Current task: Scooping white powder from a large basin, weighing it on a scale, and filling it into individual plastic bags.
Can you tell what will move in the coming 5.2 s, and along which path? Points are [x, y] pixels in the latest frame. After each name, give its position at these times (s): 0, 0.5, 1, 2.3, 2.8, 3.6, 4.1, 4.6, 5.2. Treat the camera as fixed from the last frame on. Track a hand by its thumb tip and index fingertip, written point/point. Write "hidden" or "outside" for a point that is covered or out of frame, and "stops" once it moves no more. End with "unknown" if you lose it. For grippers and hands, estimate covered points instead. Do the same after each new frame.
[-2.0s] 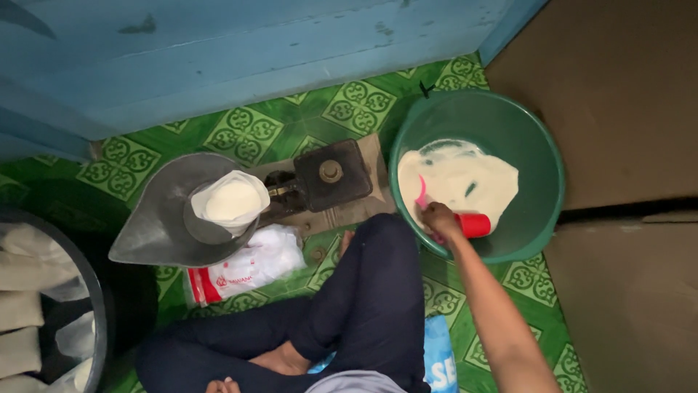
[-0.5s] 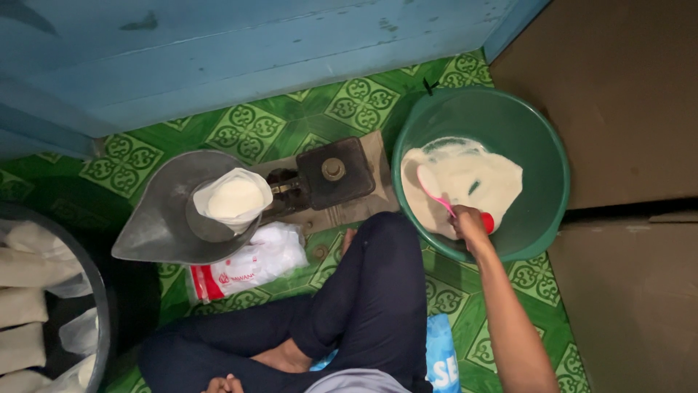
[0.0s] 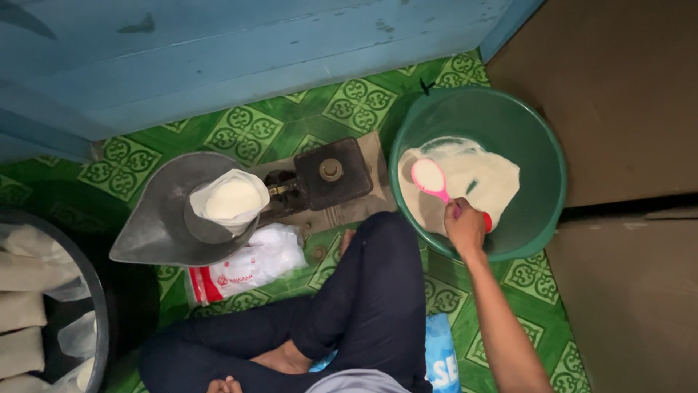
pink plastic spoon: [443, 194] [457, 191] [427, 164] [271, 170] [259, 180] [248, 186] stops
right hand: [451, 204]/[451, 206] [472, 201]/[465, 204] [460, 169]/[465, 180] [292, 161]/[313, 171] [265, 175]/[286, 161] [250, 180]/[265, 169] [251, 179]/[271, 170] stops

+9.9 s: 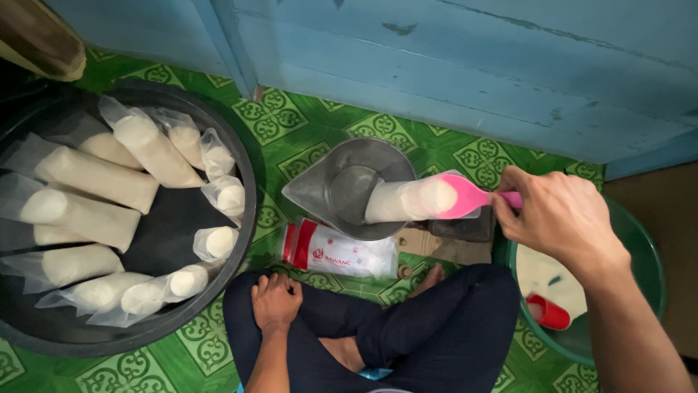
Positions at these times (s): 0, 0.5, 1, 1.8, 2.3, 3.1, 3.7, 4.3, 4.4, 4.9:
pink plastic spoon: [482, 198] [485, 198] [484, 201] [497, 208] [574, 231] [546, 283] [517, 262] [529, 268] stops
right hand: [500, 195]/[513, 199] [502, 196]/[514, 198] [497, 202]/[509, 199] [504, 216]/[525, 222] [593, 236]/[588, 247] [538, 298]/[548, 287] [516, 271]/[517, 268] [531, 292]/[534, 273] [530, 291]/[534, 273] [537, 289]/[533, 279]

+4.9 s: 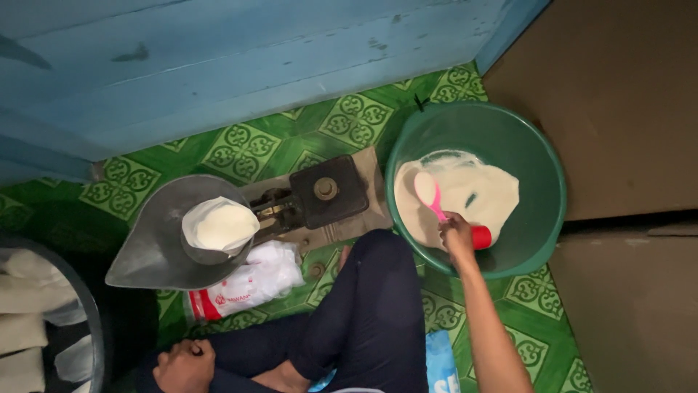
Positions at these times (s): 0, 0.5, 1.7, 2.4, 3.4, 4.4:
pink plastic spoon: [436, 207] [435, 211] [392, 192] [266, 212] [243, 216] [241, 222]
right hand: [444, 224]/[439, 215] [448, 222]/[441, 220] [418, 199]/[408, 190] [277, 216]/[276, 199] [245, 219]/[254, 203] [238, 227]/[250, 215]

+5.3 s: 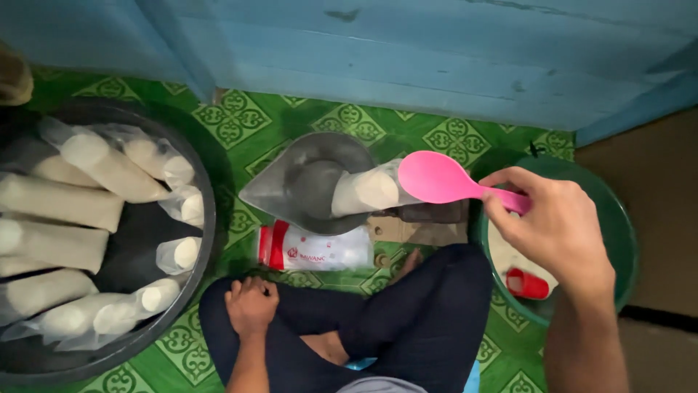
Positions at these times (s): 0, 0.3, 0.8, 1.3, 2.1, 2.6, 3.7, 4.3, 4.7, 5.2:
pink plastic spoon: [476, 190] [525, 201] [526, 255] [492, 244] [512, 244] [523, 246] [554, 214] [465, 191] [449, 191] [437, 185]
right hand: [499, 200]/[485, 192] [544, 213]/[530, 208] [522, 269]/[530, 257] [491, 267]/[493, 259] [514, 253]/[511, 256] [529, 254]/[520, 255] [577, 229]/[573, 218] [484, 201]/[476, 187] [463, 199]/[457, 183] [446, 192]/[445, 177]

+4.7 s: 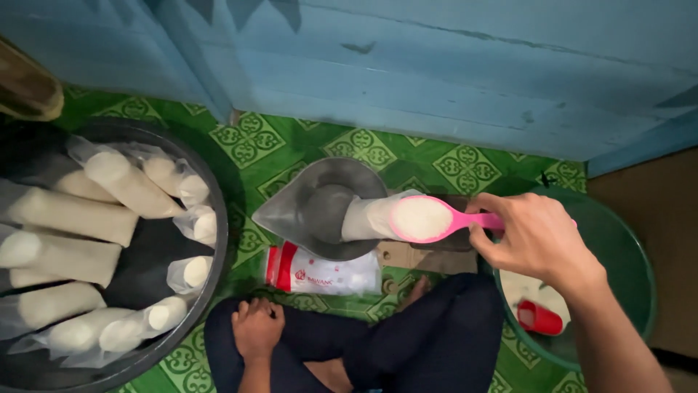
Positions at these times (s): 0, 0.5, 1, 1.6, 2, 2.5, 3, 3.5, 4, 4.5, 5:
pink plastic spoon: [465, 221] [453, 213] [450, 213] [449, 211] [451, 211] [454, 209] [459, 211] [462, 211] [465, 210] [462, 213] [452, 223]
right hand: [480, 229]/[473, 212] [462, 221]/[460, 206] [459, 219]/[457, 205] [457, 217]/[459, 203] [459, 217]/[463, 204] [462, 216]/[465, 201] [464, 216]/[469, 202] [464, 217]/[470, 201] [466, 216]/[470, 200] [462, 219]/[466, 204] [458, 227]/[468, 242]

